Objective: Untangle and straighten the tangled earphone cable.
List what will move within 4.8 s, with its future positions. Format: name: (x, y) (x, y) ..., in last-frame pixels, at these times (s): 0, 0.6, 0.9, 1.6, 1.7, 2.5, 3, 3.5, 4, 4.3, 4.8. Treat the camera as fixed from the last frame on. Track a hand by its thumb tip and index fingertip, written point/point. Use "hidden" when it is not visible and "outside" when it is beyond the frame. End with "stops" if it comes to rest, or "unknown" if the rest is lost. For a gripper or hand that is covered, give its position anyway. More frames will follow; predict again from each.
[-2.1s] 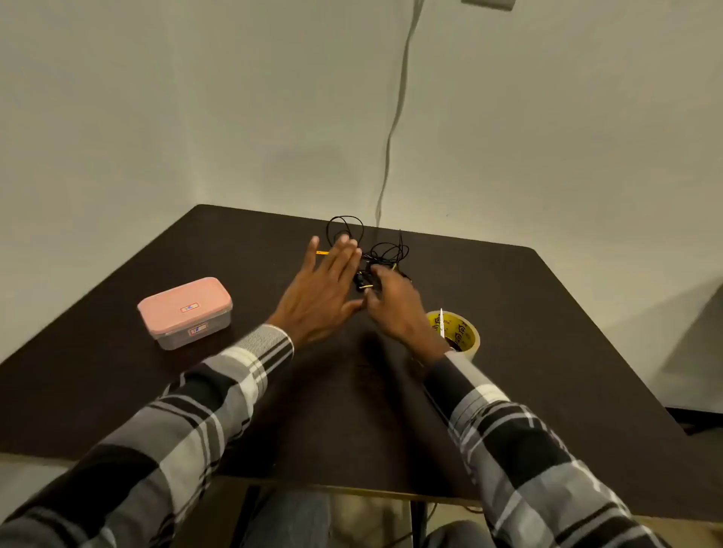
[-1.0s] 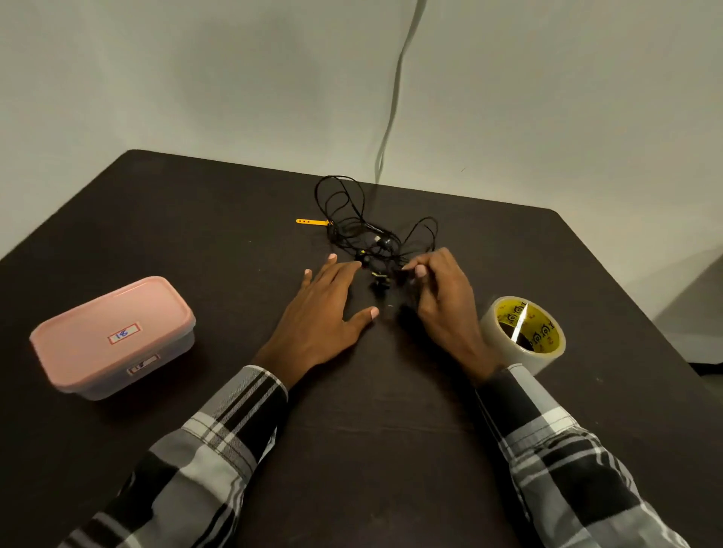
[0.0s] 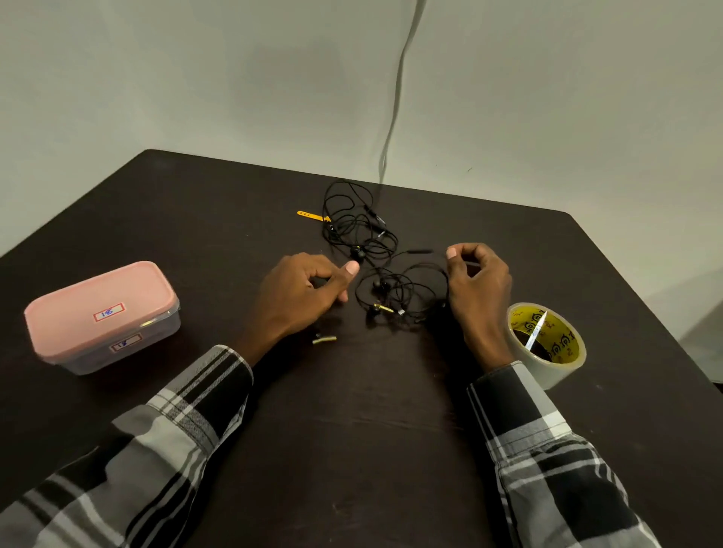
black earphones with gold accents: (404, 292) (395, 311) (417, 304) (406, 304) (407, 305) (388, 299) (386, 304) (380, 302) (369, 301) (371, 302) (374, 297)
left hand: (355, 264)/(344, 298) (390, 309)/(387, 300) (393, 314)/(385, 300) (374, 297)/(376, 294) (371, 294)/(376, 282) (372, 273)/(380, 256) (373, 285)/(370, 230) (374, 297)/(366, 225) (383, 304)/(353, 205) (381, 308)/(351, 208) (331, 274)/(337, 240)
right hand: (455, 247)/(450, 249) (403, 291)/(396, 278) (458, 235)/(450, 233) (401, 304)/(412, 299) (407, 287)/(406, 288) (400, 268)/(396, 260) (387, 271)/(397, 269) (383, 276)/(380, 281) (383, 273)/(379, 279) (371, 304)/(369, 297) (426, 257)/(421, 265)

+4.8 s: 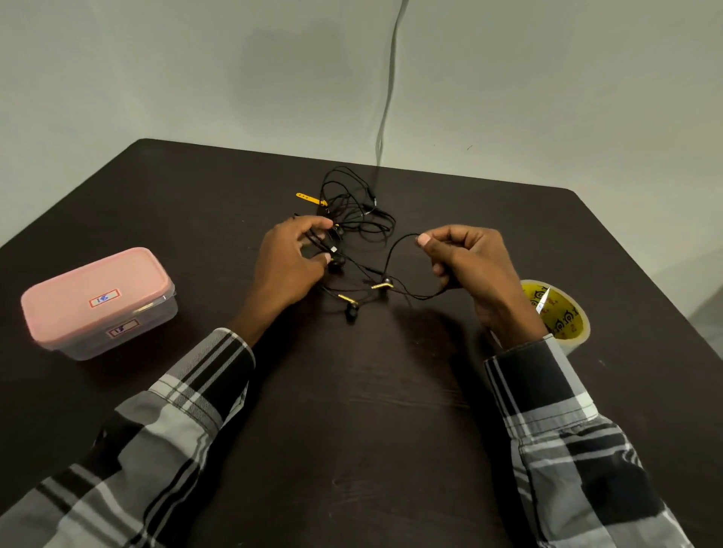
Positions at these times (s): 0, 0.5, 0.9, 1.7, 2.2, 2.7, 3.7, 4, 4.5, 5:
black earphones with gold accents: (367, 275) (372, 254) (386, 260) (370, 221) (376, 218) (381, 240) (378, 260) (376, 249) (387, 249) (432, 284)
left hand: (328, 258)/(333, 223) (308, 253)/(308, 224) (422, 200)/(418, 201) (339, 147)/(338, 177) (339, 189)/(302, 183) (374, 203)/(331, 183) (368, 219)/(328, 195) (366, 235)/(337, 195) (337, 221)/(345, 217) (305, 225)/(329, 229)
right hand: (423, 237)/(419, 245) (464, 183)/(451, 188) (418, 165)/(414, 176) (561, 44)/(550, 81) (517, 103)/(527, 101) (497, 90)/(490, 132) (403, 236)/(402, 233) (435, 211)/(431, 204) (464, 193)/(462, 196) (492, 174)/(476, 181)

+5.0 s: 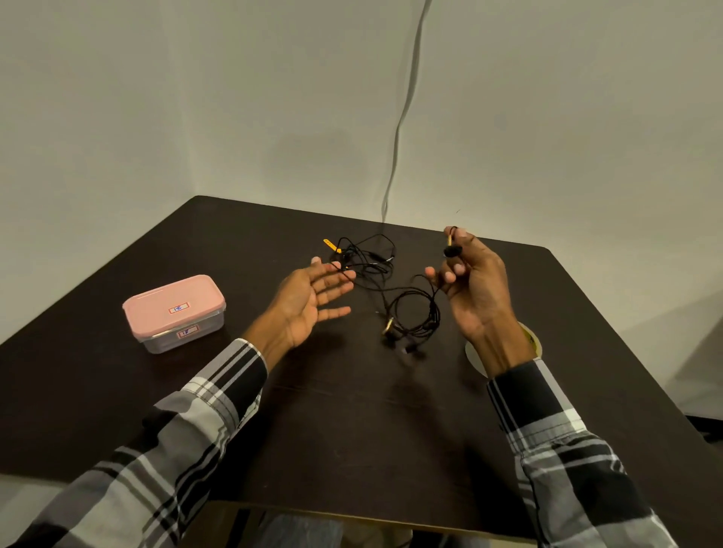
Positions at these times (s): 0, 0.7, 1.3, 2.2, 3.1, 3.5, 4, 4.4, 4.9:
black earphones with gold accents: (413, 307) (422, 302) (400, 293) (385, 283) (385, 309) (381, 308) (359, 289) (353, 253) (344, 215)
left hand: (324, 263)/(341, 267) (424, 308)/(421, 299) (404, 265)/(399, 269) (340, 257)/(342, 255) (399, 285)/(396, 233) (404, 253)/(418, 243) (395, 231)/(392, 227) (364, 155)/(352, 161) (328, 107)/(318, 115)
right hand: (454, 232)/(443, 236) (421, 233)/(404, 232) (419, 258)/(418, 262) (491, 192)/(482, 197) (474, 195)/(461, 191) (430, 224)/(426, 217) (404, 237)/(400, 221) (432, 225)/(422, 226) (439, 256)/(430, 240)

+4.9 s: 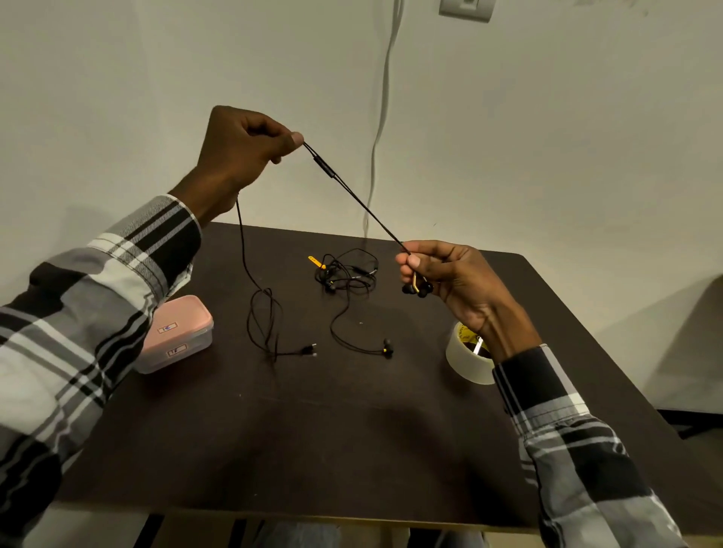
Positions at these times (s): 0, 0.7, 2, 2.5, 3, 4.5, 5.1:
black earphones with gold accents: (322, 232) (318, 283) (366, 302) (407, 278) (377, 305) (411, 282) (386, 305)
left hand: (302, 136)/(294, 143) (392, 206)/(383, 210) (390, 224)/(383, 239) (345, 232)/(343, 246) (363, 226)/(359, 239) (324, 232)/(328, 247) (352, 240)/(355, 252)
right hand: (411, 265)/(403, 251) (377, 220)/(376, 201) (380, 229)/(374, 226) (472, 149)/(465, 165) (373, 223)/(368, 223) (447, 160)/(440, 167) (353, 248)/(349, 233)

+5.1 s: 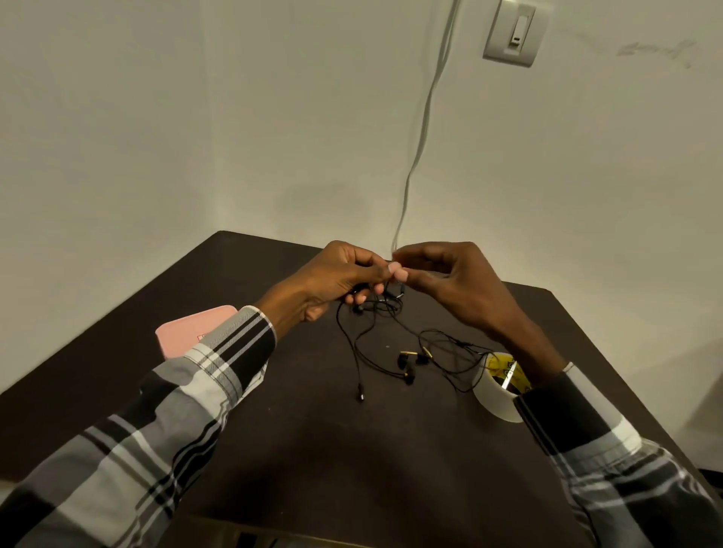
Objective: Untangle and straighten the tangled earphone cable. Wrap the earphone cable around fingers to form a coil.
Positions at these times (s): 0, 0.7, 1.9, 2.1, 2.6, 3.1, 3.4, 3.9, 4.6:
black earphones with gold accents: (424, 333) (445, 330) (412, 342) (407, 342) (446, 326) (386, 317) (416, 315) (402, 313) (413, 300)
left hand: (395, 267)/(395, 278) (371, 271)/(372, 284) (372, 220)/(400, 240) (363, 222)/(391, 234) (407, 296)/(420, 316) (379, 235)/(410, 247) (397, 283)/(407, 291) (400, 268)/(422, 291) (391, 281)/(400, 297)
right hand: (396, 275)/(391, 259) (471, 247)/(467, 246) (399, 324)/(390, 328) (402, 338)/(395, 345) (449, 226)/(438, 229) (386, 326)/(376, 327) (415, 306)/(417, 320) (408, 273)/(402, 272) (435, 249)/(431, 260)

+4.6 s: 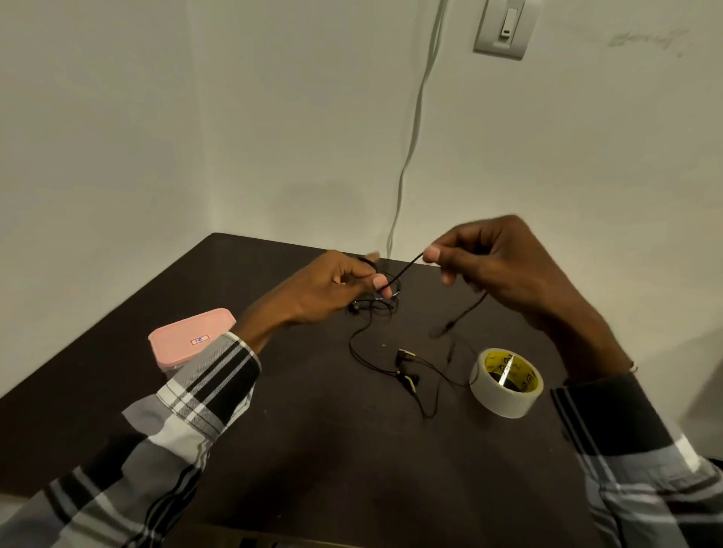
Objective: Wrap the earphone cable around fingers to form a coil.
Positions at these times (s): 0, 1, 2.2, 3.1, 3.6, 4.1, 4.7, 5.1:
black earphones with gold accents: (407, 299) (394, 301) (386, 295) (370, 320) (386, 322) (395, 322) (401, 325) (406, 327)
left hand: (384, 281)/(393, 296) (390, 286)/(392, 305) (396, 296)/(400, 314) (366, 271)/(366, 298) (382, 273)/(382, 302) (386, 269)/(387, 301) (393, 282)/(391, 315) (393, 284)/(403, 314)
right hand: (426, 247)/(423, 258) (402, 313)/(390, 309) (411, 304)/(409, 314) (382, 345)/(370, 340) (387, 332)/(374, 333) (401, 328)/(386, 321) (406, 336)/(393, 330) (401, 336)/(406, 336)

